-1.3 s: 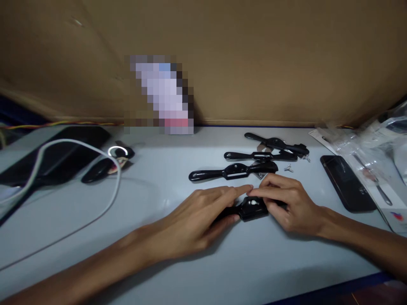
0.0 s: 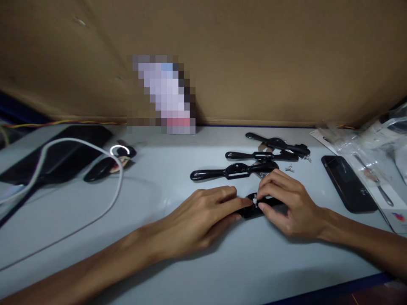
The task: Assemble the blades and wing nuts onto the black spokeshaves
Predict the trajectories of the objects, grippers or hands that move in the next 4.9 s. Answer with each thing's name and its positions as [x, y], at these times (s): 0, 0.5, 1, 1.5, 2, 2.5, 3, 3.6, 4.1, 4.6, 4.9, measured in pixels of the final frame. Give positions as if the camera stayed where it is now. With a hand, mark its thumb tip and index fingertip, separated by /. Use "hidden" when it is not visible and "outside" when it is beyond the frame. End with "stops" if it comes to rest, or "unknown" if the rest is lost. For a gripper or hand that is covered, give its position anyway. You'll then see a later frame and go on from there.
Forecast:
small silver wing nut screw: [255, 201] [255, 201] [256, 200] [255, 199] [255, 200] [252, 201] [256, 201] [256, 199] [255, 199] [254, 193] [254, 192]
black spokeshave cap plate: [254, 205] [254, 204] [254, 204] [254, 204] [254, 204] [254, 204] [254, 204] [255, 203] [253, 203] [252, 199] [251, 197]
left hand: [238, 211]/[252, 206] [238, 212]/[251, 200] [238, 211]/[250, 197] [238, 211]/[250, 198] [238, 211]/[250, 197] [238, 211]/[251, 198] [238, 211]/[253, 197] [238, 211]/[255, 204] [238, 209]/[252, 200] [238, 209]/[251, 196] [238, 209]/[250, 192]
right hand: [261, 201]/[257, 203] [271, 200]/[260, 210] [271, 198]/[258, 213] [271, 193]/[255, 201] [271, 193]/[259, 206] [269, 195]/[250, 206] [271, 195]/[260, 211] [265, 195]/[257, 197] [258, 197]/[257, 201] [255, 191]/[258, 195] [254, 195]/[255, 197]

